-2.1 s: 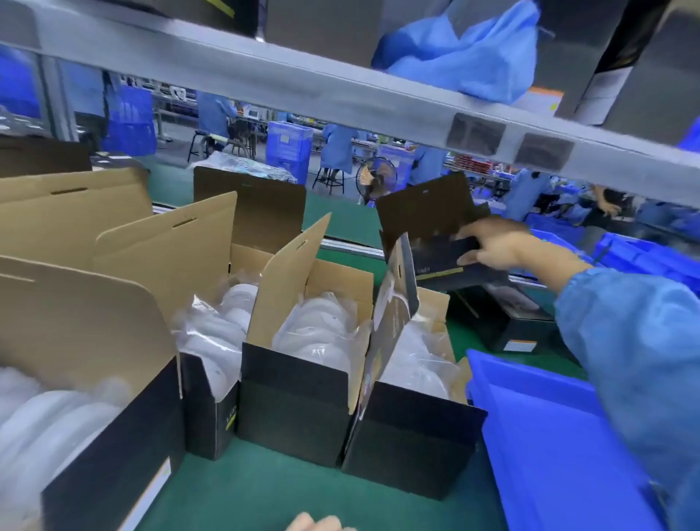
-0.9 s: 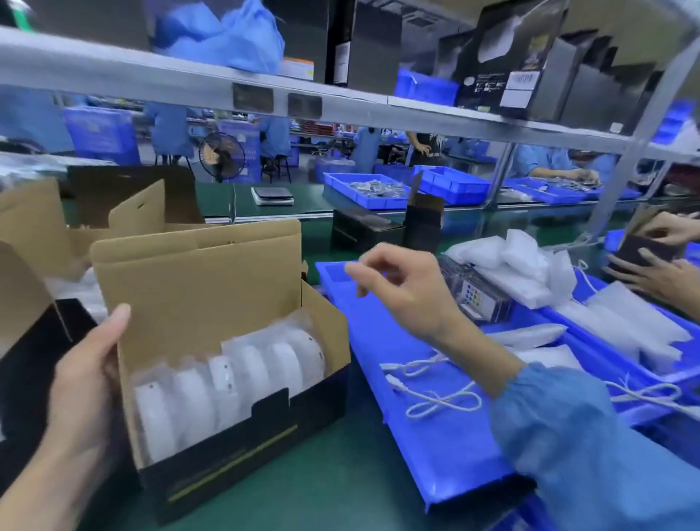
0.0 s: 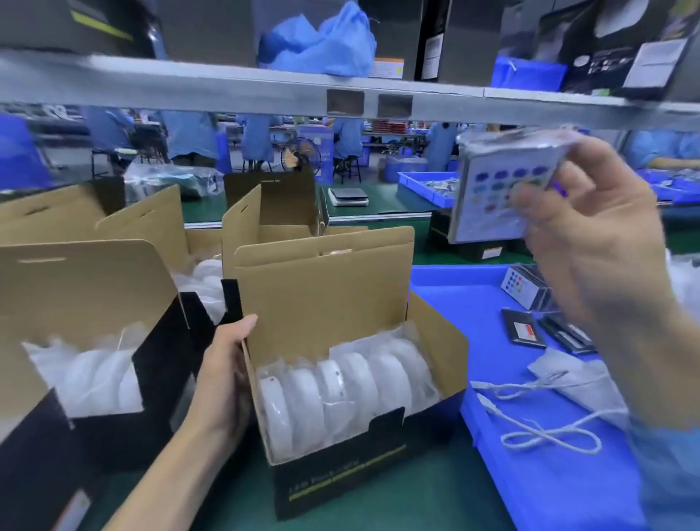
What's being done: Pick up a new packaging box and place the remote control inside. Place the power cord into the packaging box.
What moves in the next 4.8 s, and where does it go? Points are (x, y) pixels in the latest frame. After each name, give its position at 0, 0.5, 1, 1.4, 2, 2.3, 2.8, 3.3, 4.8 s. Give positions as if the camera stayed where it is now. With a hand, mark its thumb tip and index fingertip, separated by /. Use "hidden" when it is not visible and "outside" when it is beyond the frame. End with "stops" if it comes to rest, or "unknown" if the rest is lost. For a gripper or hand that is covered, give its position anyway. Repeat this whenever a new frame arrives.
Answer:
black LED puck light box: (350, 383) (360, 401) (357, 407) (363, 396) (365, 399) (362, 393) (345, 381) (341, 381) (368, 405)
pair of small remote controls: (505, 186) (304, 300) (296, 373) (384, 346) (402, 366) hidden hidden hidden hidden
foam-wrapped base with white USB power cord: (690, 381) (690, 381) (690, 381) (690, 381) (690, 381) (690, 381) (690, 381) (669, 372) (366, 396)
left hand: (255, 318)/(289, 314) (265, 318)/(300, 312) (263, 315)/(297, 315) (266, 321)/(302, 316) (286, 314)/(312, 315) (277, 308)/(271, 290) (291, 459)/(250, 324) (262, 404)/(240, 331) (308, 462)/(267, 316)
right hand: (516, 188)/(538, 136) (309, 297)/(311, 286) (299, 366)/(304, 354) (382, 334)/(370, 319) (386, 346)/(375, 347) (394, 420)/(395, 404) (491, 294)/(499, 286) (669, 374)/(612, 337) (372, 396)/(340, 355)

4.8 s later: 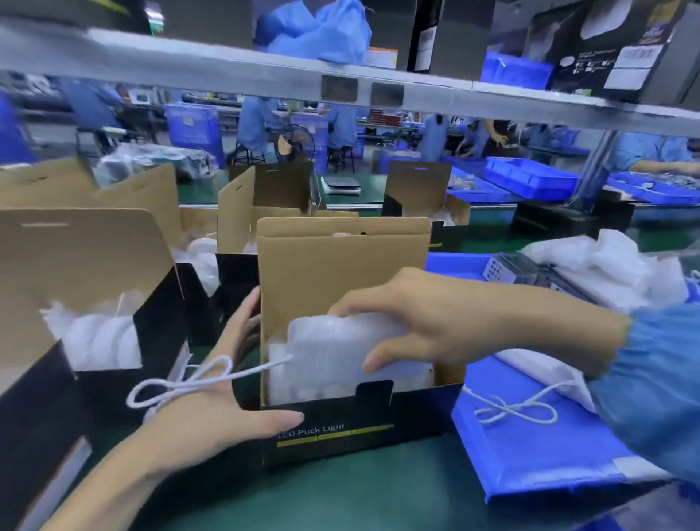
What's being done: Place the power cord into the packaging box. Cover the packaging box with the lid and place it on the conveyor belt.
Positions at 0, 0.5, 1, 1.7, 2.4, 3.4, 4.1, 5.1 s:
black LED puck light box: (352, 367) (356, 348) (356, 348) (356, 348) (356, 348) (355, 349) (361, 350) (358, 372)
foam-wrapped base with white USB power cord: (350, 348) (368, 367) (364, 384) (392, 388) (368, 385) stops
left hand: (297, 412)/(262, 283) (261, 350)/(232, 341) (333, 324)/(332, 333) (307, 419)/(346, 402) (278, 357)/(236, 295) (329, 379)/(325, 367) (308, 244)/(287, 259) (305, 372)/(292, 351)
right hand: (356, 356)/(329, 320) (394, 361)/(346, 326) (384, 382)/(349, 373) (415, 396)/(405, 381) (406, 398)/(416, 294) (386, 368)/(377, 335) (440, 237)/(403, 272) (425, 375)/(408, 336)

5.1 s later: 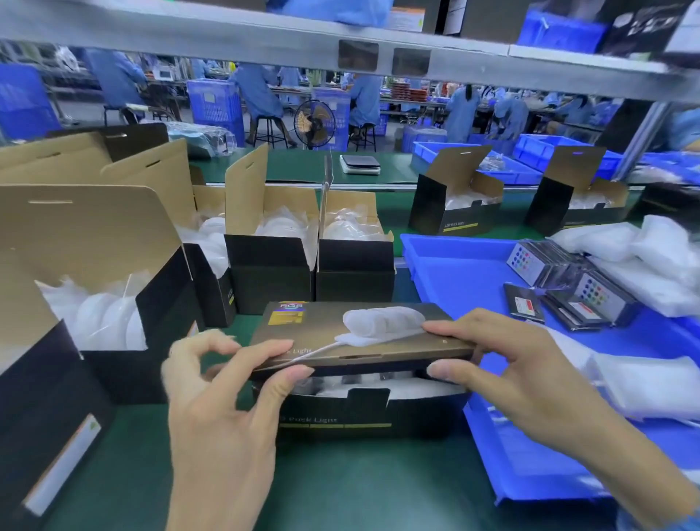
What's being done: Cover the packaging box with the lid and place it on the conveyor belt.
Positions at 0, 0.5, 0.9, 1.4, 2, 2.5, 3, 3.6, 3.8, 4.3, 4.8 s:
black LED puck light box: (363, 367) (351, 363) (346, 364) (340, 361) (330, 361) (330, 358) hidden hidden hidden hidden (528, 209)
black LED puck light box: (122, 142) (122, 142) (122, 142) (122, 142) (122, 142) (122, 142) (122, 142) (122, 142) (122, 142) (295, 139) (375, 125)
left hand: (307, 364)/(293, 342) (311, 392)/(307, 370) (302, 390)/(302, 369) (303, 388)/(303, 371) (301, 388)/(303, 371) (294, 382)/(301, 368) unknown
right hand: (436, 372)/(419, 329) (429, 392)/(418, 350) (371, 383)/(371, 358) (377, 384)/(378, 396) (361, 382)/(370, 369) (356, 397)/(314, 313) unknown

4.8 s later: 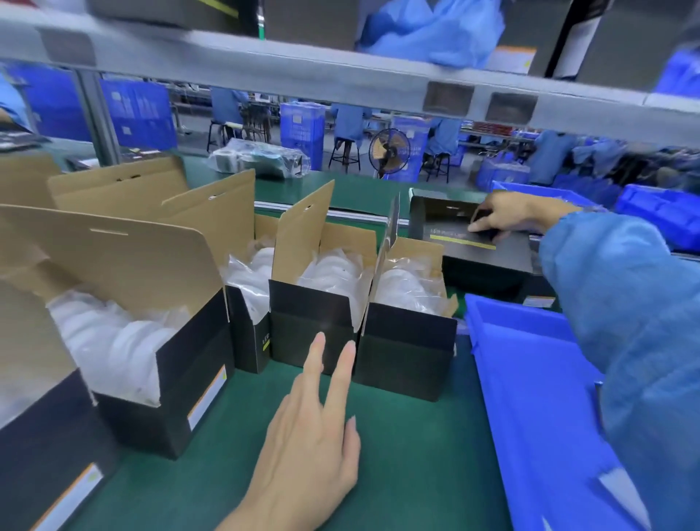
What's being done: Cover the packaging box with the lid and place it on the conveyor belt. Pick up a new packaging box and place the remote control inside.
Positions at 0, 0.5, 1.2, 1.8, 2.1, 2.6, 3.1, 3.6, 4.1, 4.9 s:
black LED puck light box: (468, 239) (691, 338) hidden hidden hidden hidden hidden outside (366, 514) (389, 481)
pair of small remote controls: hidden hidden hidden hidden (658, 416) outside (404, 402) (338, 386) (406, 399) (382, 418)
left hand: (356, 433)/(350, 347) (353, 412)/(339, 339) (306, 353)/(302, 309) (372, 321)/(309, 323) (376, 345)/(347, 305) (378, 346)/(382, 312) (378, 325)/(380, 335) (363, 309)/(370, 314) (365, 307)/(373, 295) (362, 308)/(369, 306)
right hand: (471, 228)/(476, 230) (647, 299)/(661, 289) (383, 513)/(384, 492) (578, 411)/(585, 390) (632, 403)/(623, 402) (672, 416)/outside (422, 379)/(401, 355) (351, 384)/(354, 375) (436, 349)/(427, 346) (471, 363)/(461, 379)

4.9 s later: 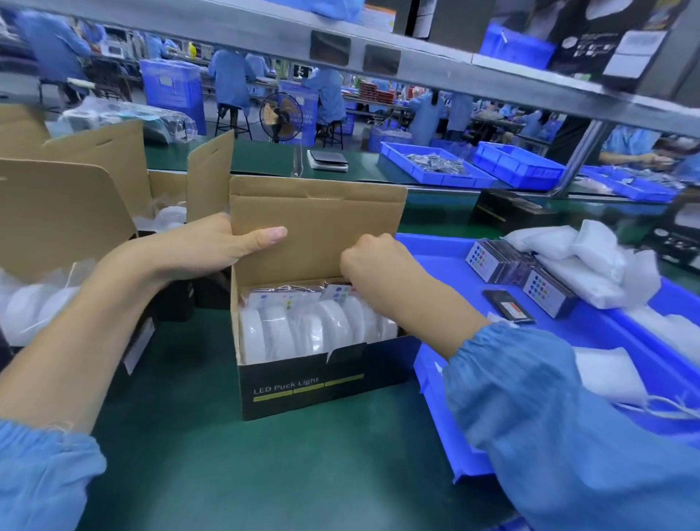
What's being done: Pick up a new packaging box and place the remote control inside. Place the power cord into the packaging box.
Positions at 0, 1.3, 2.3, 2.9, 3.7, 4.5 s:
black LED puck light box: (323, 312) (323, 312) (333, 288) stops
pair of small remote controls: (312, 296) (289, 290) stops
foam-wrapped base with white USB power cord: (607, 376) (517, 173) (349, 326) (356, 299) (358, 333) (339, 335)
left hand: (281, 231)/(287, 234) (274, 203)/(258, 200) (211, 428)/(203, 386) (283, 353)/(333, 369) (305, 312)/(348, 264) (241, 351)/(270, 326)
right hand: (374, 266)/(368, 276) (490, 178)/(512, 181) (353, 324)/(335, 316) (348, 340)/(367, 340) (345, 314)/(336, 305) (316, 374)/(314, 346)

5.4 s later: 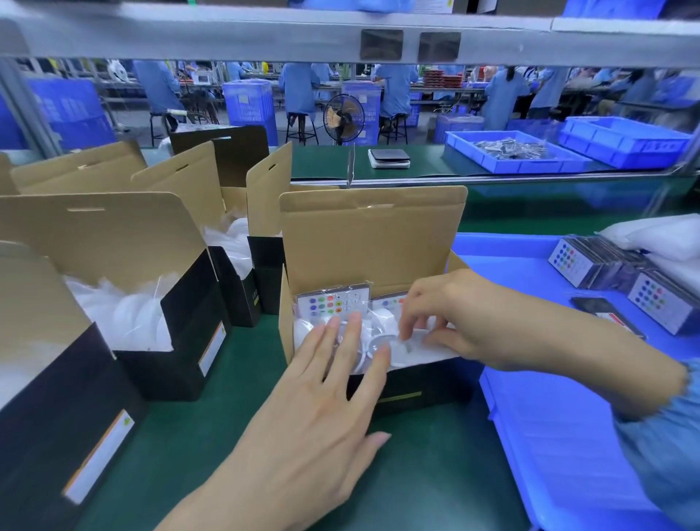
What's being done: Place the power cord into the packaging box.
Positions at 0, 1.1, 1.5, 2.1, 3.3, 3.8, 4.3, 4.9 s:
black LED puck light box: (377, 307) (377, 307) (377, 307) (377, 307) (377, 311) (366, 315) (370, 316) (371, 320)
foam-wrapped base with white USB power cord: (407, 348) (421, 351) (416, 335) (411, 344) (379, 342) stops
left hand: (373, 422)/(357, 346) (376, 340)/(354, 353) (382, 346)/(361, 361) (365, 355)/(346, 359) (362, 348)/(358, 313) (330, 317)/(352, 294) (343, 306)/(284, 218) (380, 347)/(299, 240)
right hand: (417, 338)/(401, 343) (363, 309)/(354, 309) (401, 341)/(389, 332) (416, 328)/(404, 325) (405, 338)/(385, 310) (404, 335)/(376, 313) (395, 367)/(388, 336) (392, 363)/(392, 356)

